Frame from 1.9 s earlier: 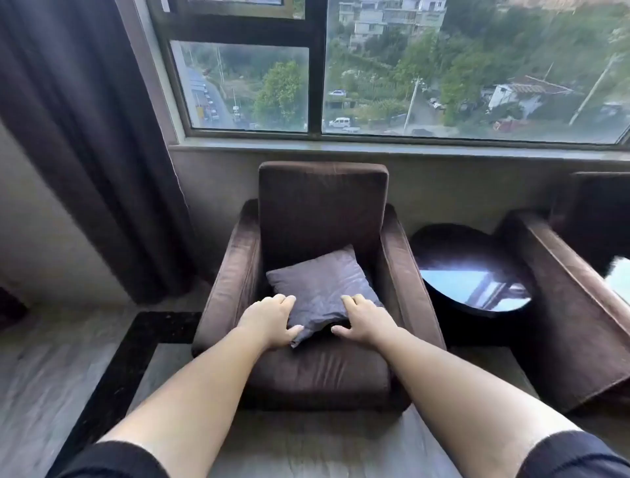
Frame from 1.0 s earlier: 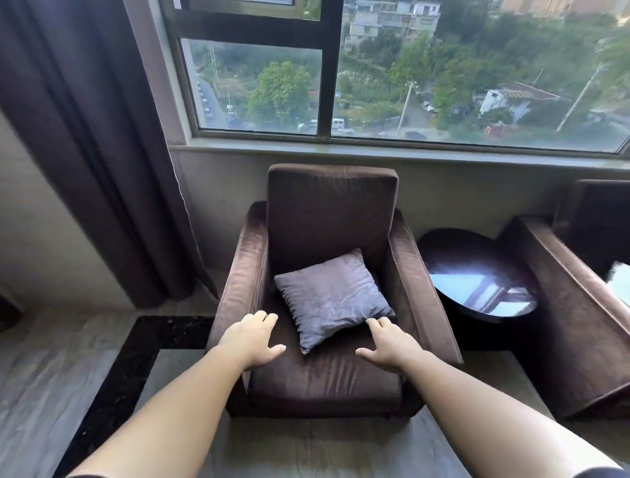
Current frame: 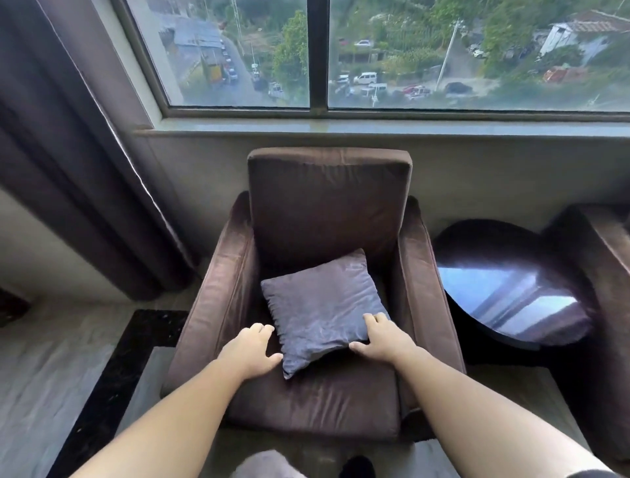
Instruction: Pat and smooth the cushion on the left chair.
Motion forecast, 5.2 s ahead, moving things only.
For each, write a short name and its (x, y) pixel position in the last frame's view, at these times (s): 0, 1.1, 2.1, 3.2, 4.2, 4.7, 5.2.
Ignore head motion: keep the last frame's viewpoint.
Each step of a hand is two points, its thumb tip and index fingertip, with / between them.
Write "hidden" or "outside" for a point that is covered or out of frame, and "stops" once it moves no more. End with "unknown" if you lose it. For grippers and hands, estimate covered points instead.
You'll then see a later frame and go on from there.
wrinkled gray-purple velvet cushion: (323, 309) (323, 309) (322, 306) (318, 267) (317, 260) stops
left hand: (282, 353)/(271, 326) (300, 312)/(289, 302) (295, 312)/(280, 305) (286, 264)/(275, 256) (278, 249)/(268, 244) (284, 226)/(286, 225) (281, 231)/(279, 231)
right hand: (348, 343)/(366, 322) (356, 302)/(369, 286) (350, 289)/(368, 281) (357, 264)/(365, 262) (368, 251)/(379, 247) (355, 229)/(352, 228) (355, 233)/(356, 232)

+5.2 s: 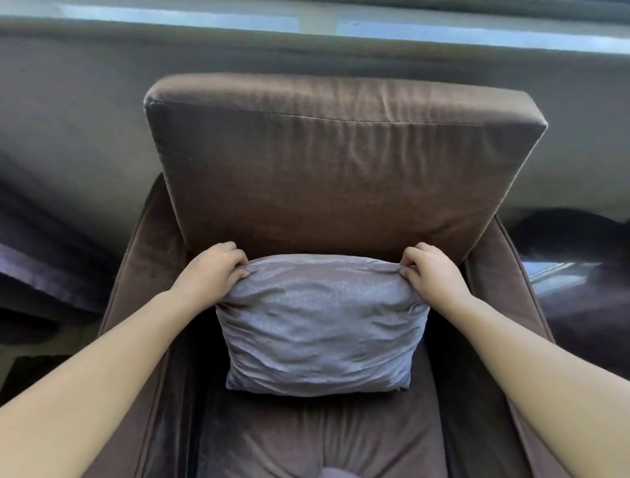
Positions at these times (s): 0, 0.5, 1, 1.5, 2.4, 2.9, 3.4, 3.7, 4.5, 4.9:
wrinkled gray-purple velvet cushion: (321, 321) (328, 342) (326, 366) (327, 345) (328, 314) stops
left hand: (247, 272)/(243, 270) (231, 306)/(227, 313) (248, 311)/(245, 314) (260, 269)/(257, 271) (258, 237)/(252, 238) (292, 286)/(291, 260) (285, 305)/(278, 262) (260, 312)/(251, 267) (428, 326)/(443, 301) (408, 323)/(435, 295)
right hand: (402, 271)/(406, 272) (432, 310)/(437, 314) (413, 310)/(419, 314) (411, 273)/(416, 276) (413, 244)/(418, 246) (366, 289)/(364, 254) (379, 317)/(381, 261) (400, 308)/(395, 256) (411, 312)/(426, 300) (394, 344)/(403, 341)

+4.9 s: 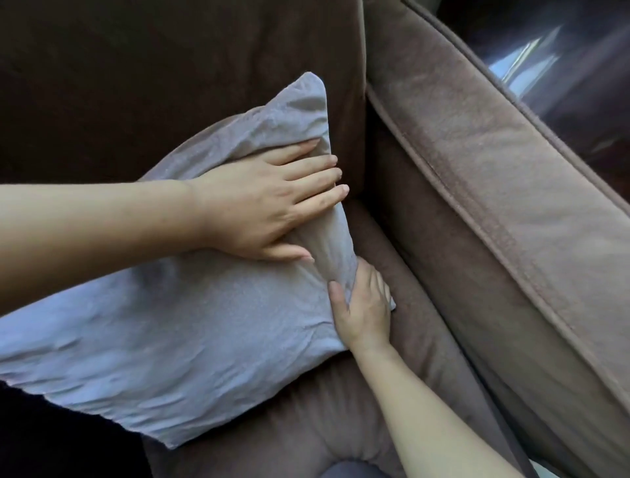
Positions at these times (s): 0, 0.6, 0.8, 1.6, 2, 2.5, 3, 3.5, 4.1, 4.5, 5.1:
left hand: (316, 248)/(341, 177) (315, 251)/(340, 184) (308, 254)/(334, 187) (207, 340)/(175, 260) (102, 412)/(18, 386) (113, 406)/(78, 405) (204, 394)/(148, 405) (225, 404)/(155, 411) (227, 402)/(161, 404) (203, 428)/(133, 394) outside
right hand: (333, 277)/(352, 261) (313, 259)/(341, 240) (323, 268)/(345, 253) (269, 329)/(295, 251) (110, 377)/(72, 330) (59, 370)/(2, 373) (123, 328)/(21, 333) (101, 332)/(14, 337) (157, 325)/(29, 269) (186, 301)/(88, 228) (299, 147)/(310, 69)

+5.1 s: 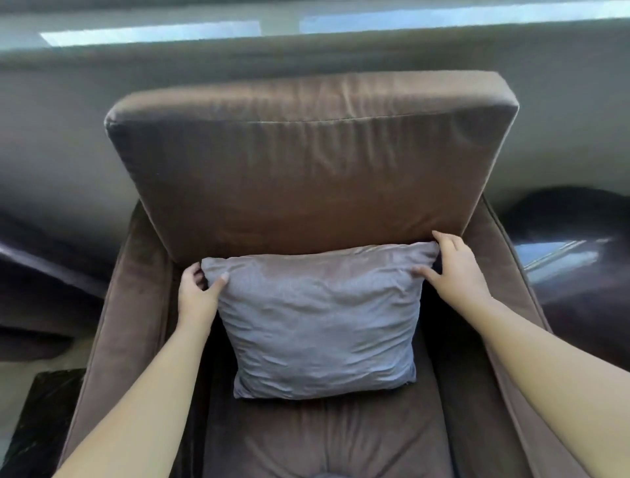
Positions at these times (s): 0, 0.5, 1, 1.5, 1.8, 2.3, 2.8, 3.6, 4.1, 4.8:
wrinkled gray-purple velvet cushion: (323, 320) (320, 319) (322, 329) (314, 351) (313, 349) (319, 318) (317, 317) (316, 325) (316, 316) (312, 316)
left hand: (227, 273)/(206, 264) (201, 268)/(207, 274) (179, 287)/(185, 297) (185, 297)/(188, 299) (196, 290)/(200, 289) (201, 254)/(201, 256) (202, 251)/(203, 254) (220, 371)/(224, 368) (236, 396)/(234, 393) (244, 424)/(243, 424)
right hand: (415, 268)/(434, 235) (428, 245)/(423, 257) (469, 266)/(461, 284) (435, 274)/(427, 284) (431, 267)/(424, 272) (438, 242)/(435, 240) (433, 237)/(430, 237) (216, 270)/(218, 253) (212, 246)/(218, 244) (213, 240)/(219, 242)

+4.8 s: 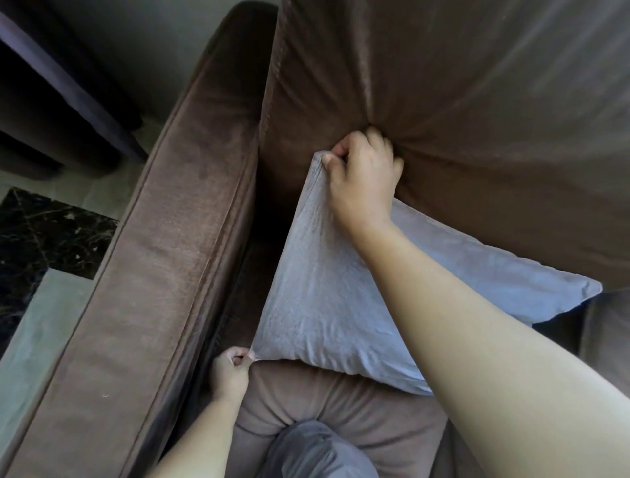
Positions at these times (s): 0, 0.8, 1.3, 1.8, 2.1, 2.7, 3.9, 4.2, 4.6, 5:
wrinkled gray-purple velvet cushion: (379, 288) (392, 303) (392, 303) (398, 311) (369, 280) (368, 279) (391, 312) stops
left hand: (253, 355)/(253, 357) (291, 332)/(287, 336) (565, 309)/(570, 285) (586, 307)/(584, 290) (599, 293)/(592, 287) (595, 270)/(582, 264) (551, 291)/(560, 269) (391, 315)/(409, 240) (357, 303)/(364, 218) (387, 376)/(404, 300)
right hand: (329, 151)/(336, 156) (397, 230)/(414, 210) (527, 344)/(572, 333) (470, 405)/(459, 401) (434, 397)/(438, 392) (423, 400)/(428, 408) (474, 377)/(487, 357) (414, 333)/(450, 271) (486, 355)/(543, 293) (500, 439)/(578, 387)

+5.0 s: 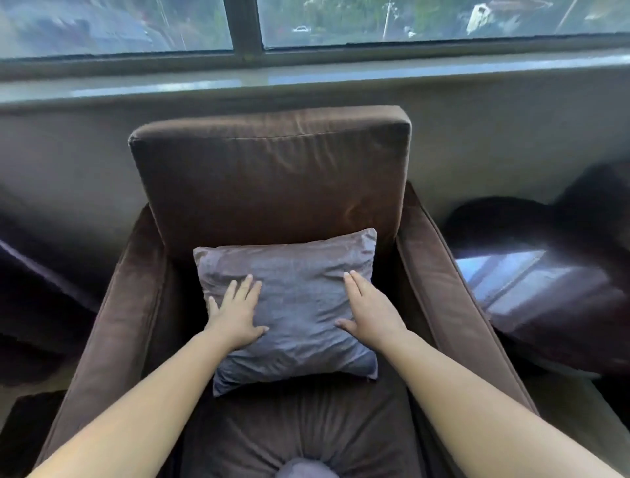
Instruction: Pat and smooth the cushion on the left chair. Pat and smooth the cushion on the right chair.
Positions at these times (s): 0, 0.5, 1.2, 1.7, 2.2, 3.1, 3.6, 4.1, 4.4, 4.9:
left hand: (269, 326)/(257, 278) (251, 460)/(214, 350) outside unknown
right hand: (333, 319)/(348, 268) (354, 421)/(366, 336) outside unknown

